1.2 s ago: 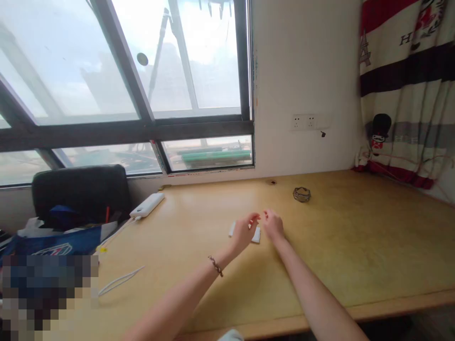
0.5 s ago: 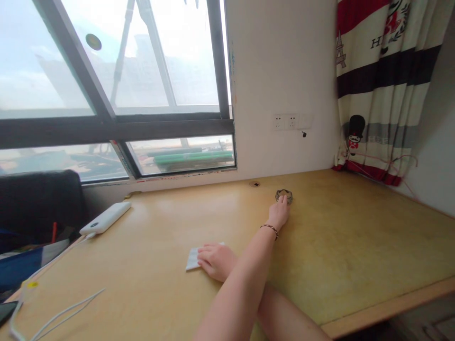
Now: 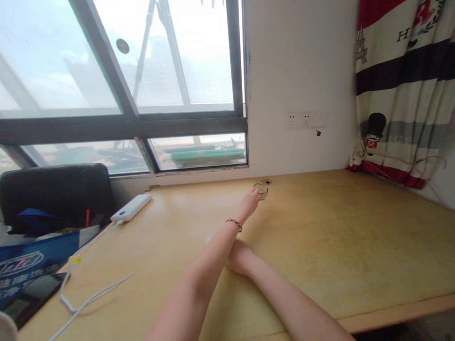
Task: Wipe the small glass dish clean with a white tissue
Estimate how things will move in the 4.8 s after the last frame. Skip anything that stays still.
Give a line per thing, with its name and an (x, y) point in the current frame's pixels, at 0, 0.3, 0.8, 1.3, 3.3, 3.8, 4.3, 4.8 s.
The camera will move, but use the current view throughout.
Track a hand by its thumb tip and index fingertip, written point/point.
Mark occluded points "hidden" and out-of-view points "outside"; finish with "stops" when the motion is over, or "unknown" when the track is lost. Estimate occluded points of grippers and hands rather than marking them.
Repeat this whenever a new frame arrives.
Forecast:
small glass dish: (261, 191) (191, 209) (168, 215) stops
white tissue: (211, 242) (211, 242) (211, 242) (211, 242) (142, 264) (146, 261) (142, 262) (142, 262)
left hand: (260, 200)/(261, 198) (190, 218)/(190, 217) (168, 225)/(169, 220) (171, 220)/(173, 213) (149, 277)/(161, 265) (150, 278)/(161, 266) (164, 266)/(176, 251) (228, 226)/(239, 231)

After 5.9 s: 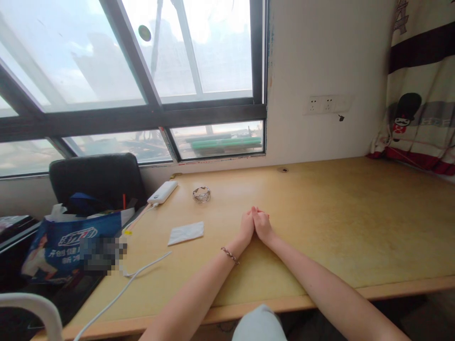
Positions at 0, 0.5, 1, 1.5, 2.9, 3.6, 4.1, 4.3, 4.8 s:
small glass dish: (202, 194) (202, 194) (202, 194) (202, 194) (202, 194) (202, 194) (203, 197) (222, 195) (258, 202)
white tissue: (186, 233) (186, 233) (186, 233) (186, 233) (256, 206) (263, 206) (260, 208) (261, 207) (264, 202)
left hand: (258, 208)/(266, 216) (258, 208)/(265, 216) (257, 208)/(262, 218) (244, 210)/(233, 202) (248, 206)/(251, 207) (234, 204)/(235, 197) (210, 203)/(209, 199) (225, 203)/(225, 198) (259, 214)/(253, 198)
right hand: (253, 208)/(247, 224) (252, 209)/(246, 224) (253, 208)/(250, 224) (268, 198)/(260, 216) (264, 200)/(261, 206) (267, 201)/(266, 200) (266, 202)/(263, 202) stops

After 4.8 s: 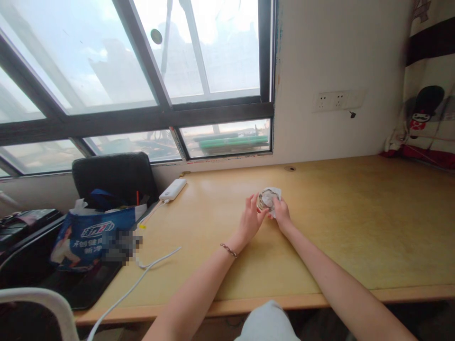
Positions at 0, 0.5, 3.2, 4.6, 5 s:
white tissue: (272, 200) (265, 201) (264, 215) stops
left hand: (267, 211)/(261, 196) (263, 205)/(263, 206) (263, 206)/(264, 204) (257, 203)/(263, 203) (266, 210)/(267, 202)
right hand: (273, 197)/(270, 199) (271, 198)/(268, 201) (265, 204)/(263, 211) (266, 203)/(266, 204) (269, 199)/(266, 211)

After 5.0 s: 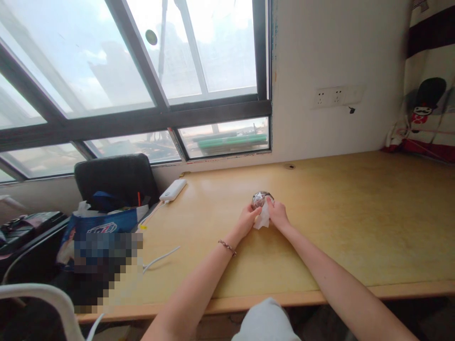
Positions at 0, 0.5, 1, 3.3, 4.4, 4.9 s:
white tissue: (262, 216) (265, 213) (265, 213) (263, 214) (259, 200) (258, 210)
left hand: (264, 208)/(265, 201) (256, 202)/(263, 201) (259, 203)/(266, 199) (262, 206)/(267, 204) (267, 208)/(268, 206) (261, 206)/(262, 208)

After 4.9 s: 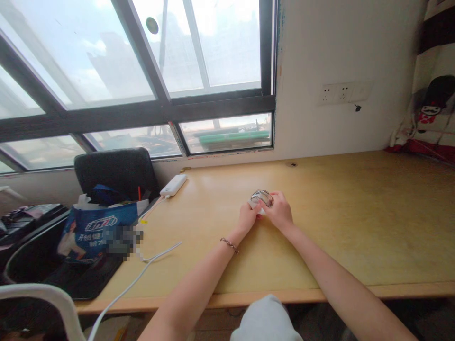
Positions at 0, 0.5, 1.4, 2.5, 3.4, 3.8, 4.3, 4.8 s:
small glass dish: (261, 199) (265, 200) (266, 209) (266, 200) (268, 199) (268, 201) (267, 203) (266, 204)
white tissue: (259, 207) (263, 211) (256, 212) (264, 213) (256, 206) (260, 196) (259, 198) (263, 199)
left hand: (262, 204)/(263, 205) (263, 205)/(263, 206) (256, 198)/(255, 211) (262, 200)/(268, 202) (255, 200)/(257, 201) (256, 202)/(258, 193) (270, 214)/(267, 210) (262, 202)/(271, 210)
right hand: (262, 201)/(268, 198) (264, 203)/(267, 199) (269, 195)/(263, 201) (273, 192)/(273, 188) (278, 190)/(271, 193) (277, 191)/(271, 193) (274, 193)/(271, 197) (271, 194)/(269, 195)

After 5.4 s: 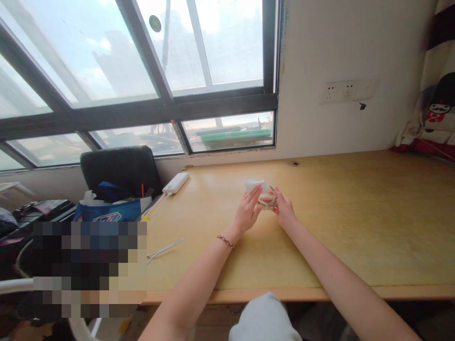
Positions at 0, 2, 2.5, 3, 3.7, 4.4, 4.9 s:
small glass dish: (267, 198) hidden (273, 207) (278, 198) (281, 200) (276, 203) (270, 208)
white tissue: (256, 189) (261, 190) (266, 191) (276, 200) (265, 193) (274, 199) (260, 189)
left hand: (262, 205)/(263, 190) (268, 211)/(272, 197) (271, 213)/(276, 199) (274, 222)/(283, 210) (267, 213)/(274, 201) (272, 219)/(281, 207) (264, 205)/(271, 196)

